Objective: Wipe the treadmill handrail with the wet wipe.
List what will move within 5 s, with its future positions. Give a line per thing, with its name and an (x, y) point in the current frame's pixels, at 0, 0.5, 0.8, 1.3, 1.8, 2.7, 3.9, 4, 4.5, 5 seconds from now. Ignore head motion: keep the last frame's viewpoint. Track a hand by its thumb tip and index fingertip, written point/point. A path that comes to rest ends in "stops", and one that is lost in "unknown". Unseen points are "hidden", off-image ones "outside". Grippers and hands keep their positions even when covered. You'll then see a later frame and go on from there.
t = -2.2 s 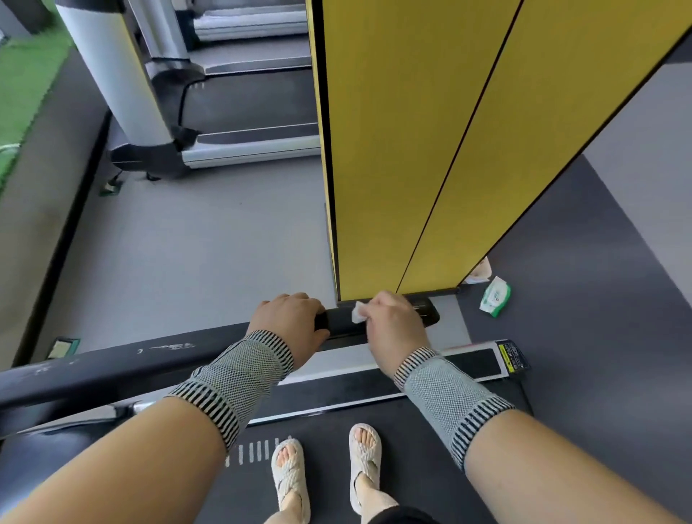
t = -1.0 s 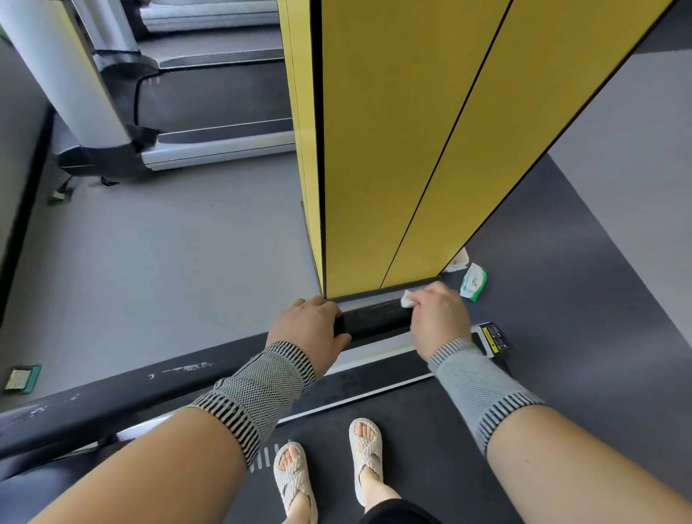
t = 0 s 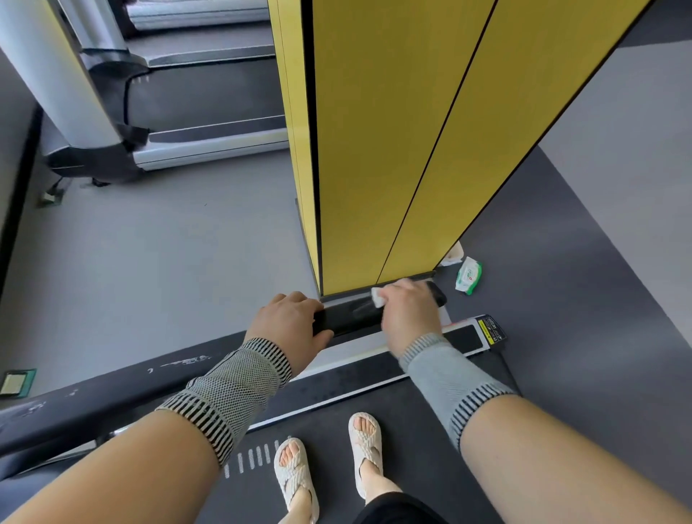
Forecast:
white wet wipe: (378, 297) (361, 305) (366, 314) (347, 313) (371, 298) (339, 315) (298, 332) (345, 313) (287, 324) (301, 319)
left hand: (335, 321)/(326, 299) (323, 324)/(312, 305) (325, 323)/(312, 303) (324, 322)/(312, 303) (307, 329)/(297, 308) (286, 336)/(276, 309) (282, 338)/(272, 319) (282, 338)/(272, 319) (266, 341)/(260, 321) (267, 342)/(260, 321)
right hand: (393, 298)/(380, 292) (382, 304)/(365, 296) (385, 325)/(366, 321) (366, 315)/(349, 310) (390, 298)/(373, 292) (362, 318)/(342, 309) (320, 335)/(303, 329) (362, 315)/(348, 303) (304, 325)/(287, 323) (315, 318)/(304, 316)

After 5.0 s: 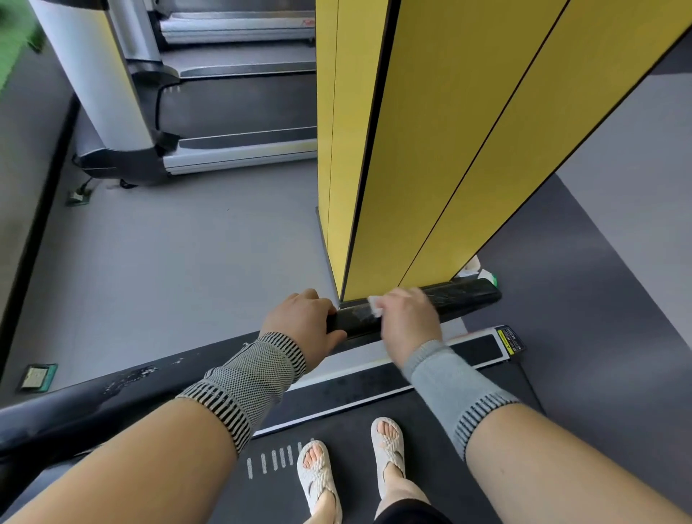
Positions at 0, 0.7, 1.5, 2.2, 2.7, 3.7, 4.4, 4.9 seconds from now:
white wet wipe: (375, 306) (367, 318) (400, 296) (359, 322) (390, 302) (331, 328) (391, 306) (314, 321)
left hand: (348, 324)/(336, 306) (348, 323)/(336, 305) (347, 325)/(336, 306) (346, 325)/(336, 306) (304, 339)/(297, 314) (304, 339)/(296, 315) (298, 340)/(290, 314) (284, 346)/(276, 322)
right hand: (390, 305)/(376, 303) (388, 334)/(370, 325) (412, 294)/(403, 293) (385, 331)/(364, 326) (400, 304)/(388, 294) (354, 332)/(332, 327) (404, 310)/(391, 302) (332, 322)/(316, 316)

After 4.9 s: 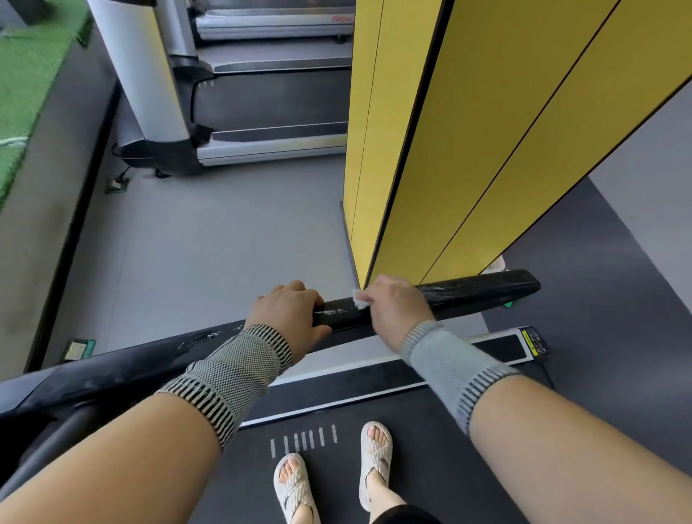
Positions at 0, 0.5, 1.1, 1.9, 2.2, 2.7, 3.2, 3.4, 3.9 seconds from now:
white wet wipe: (360, 299) (363, 303) (359, 312) (347, 298) (348, 309) (395, 299) (344, 309) (326, 305) (351, 294)
left hand: (334, 320)/(324, 298) (334, 319)/(323, 296) (314, 326)/(306, 299) (315, 327)/(306, 299) (315, 327)/(305, 300) (296, 332)/(285, 302) stops
right hand: (378, 300)/(361, 295) (377, 304)/(363, 300) (376, 317)/(361, 312) (361, 300)/(347, 291) (365, 315)/(346, 311) (406, 300)/(395, 295) (361, 311)/(346, 305) (341, 308)/(330, 299) (360, 298)/(351, 288)

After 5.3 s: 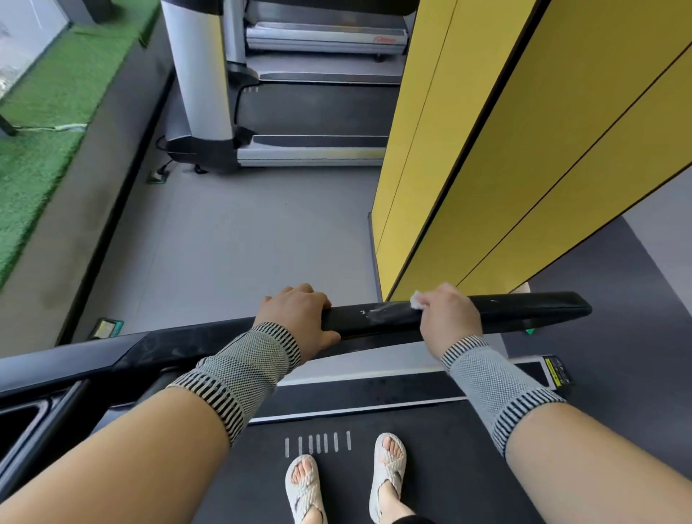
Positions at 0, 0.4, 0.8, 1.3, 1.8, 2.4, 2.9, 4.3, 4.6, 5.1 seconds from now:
white wet wipe: (417, 300) (375, 306) (373, 304) (362, 316) (394, 305) (371, 302) (342, 308) (370, 311) (361, 305) (311, 313)
left hand: (344, 327)/(331, 299) (345, 329)/(331, 302) (344, 329)/(330, 302) (344, 327)/(330, 299) (318, 334)/(310, 303) (319, 334)/(309, 303) (317, 335)/(308, 304) (303, 336)/(287, 305) stops
right hand: (427, 303)/(413, 294) (390, 309)/(375, 301) (391, 304)/(375, 300) (371, 322)/(360, 315) (405, 306)/(391, 301) (388, 304)/(373, 301) (359, 311)/(345, 305) (379, 311)/(363, 307) (373, 305)/(357, 301) (326, 313)/(311, 314)

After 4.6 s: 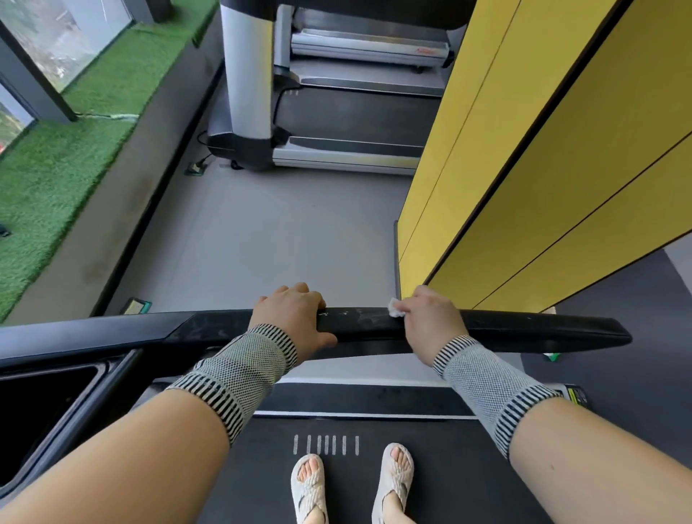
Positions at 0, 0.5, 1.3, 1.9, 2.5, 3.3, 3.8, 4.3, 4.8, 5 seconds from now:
white wet wipe: (396, 308) (348, 310) (379, 331) (375, 331) (336, 331) (309, 327) (345, 317) (330, 298) (311, 323) (283, 329)
left hand: (340, 331)/(325, 301) (341, 332)/(325, 302) (338, 329)/(324, 299) (303, 374)/(283, 344) (303, 393)/(280, 352) (300, 383)/(278, 350) (305, 382)/(281, 351) (311, 308)/(297, 299) (305, 333)/(310, 341) (288, 349)/(290, 349)
right hand: (409, 309)/(392, 303) (363, 312)/(347, 311) (388, 334)/(373, 334) (377, 327)/(376, 339) (341, 323)/(339, 336) (312, 323)/(310, 330) (343, 311)/(342, 318) (320, 295)/(318, 291) (323, 331)/(317, 324) (292, 320)/(293, 333)

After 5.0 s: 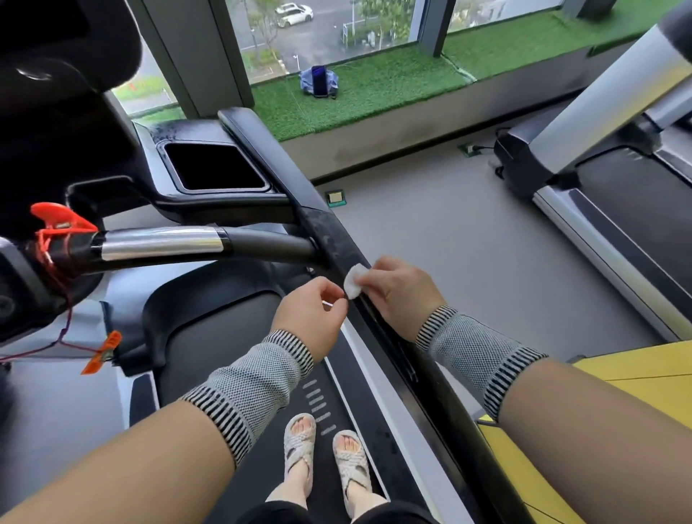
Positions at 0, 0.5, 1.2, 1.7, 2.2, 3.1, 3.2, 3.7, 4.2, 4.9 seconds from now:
white wet wipe: (355, 281) (363, 293) (343, 257) (318, 230) (374, 313) (394, 345) (416, 375) (440, 354) (408, 442) (470, 486)
left hand: (343, 297)/(344, 298) (326, 288)/(332, 267) (321, 287)/(328, 261) (323, 284)/(332, 261) (332, 296)/(344, 286) (353, 330)/(372, 313) (351, 332)/(371, 316) (358, 356)/(375, 336) (417, 432)/(414, 422) (473, 471)/(451, 485)
right hand: (366, 283)/(357, 291) (370, 287)/(366, 300) (354, 255)/(344, 258) (329, 230)/(323, 234) (383, 317)/(376, 324) (404, 344)/(395, 351) (421, 375)/(414, 384) (431, 347)/(429, 349) (397, 432)/(405, 420) (480, 461)/(513, 490)

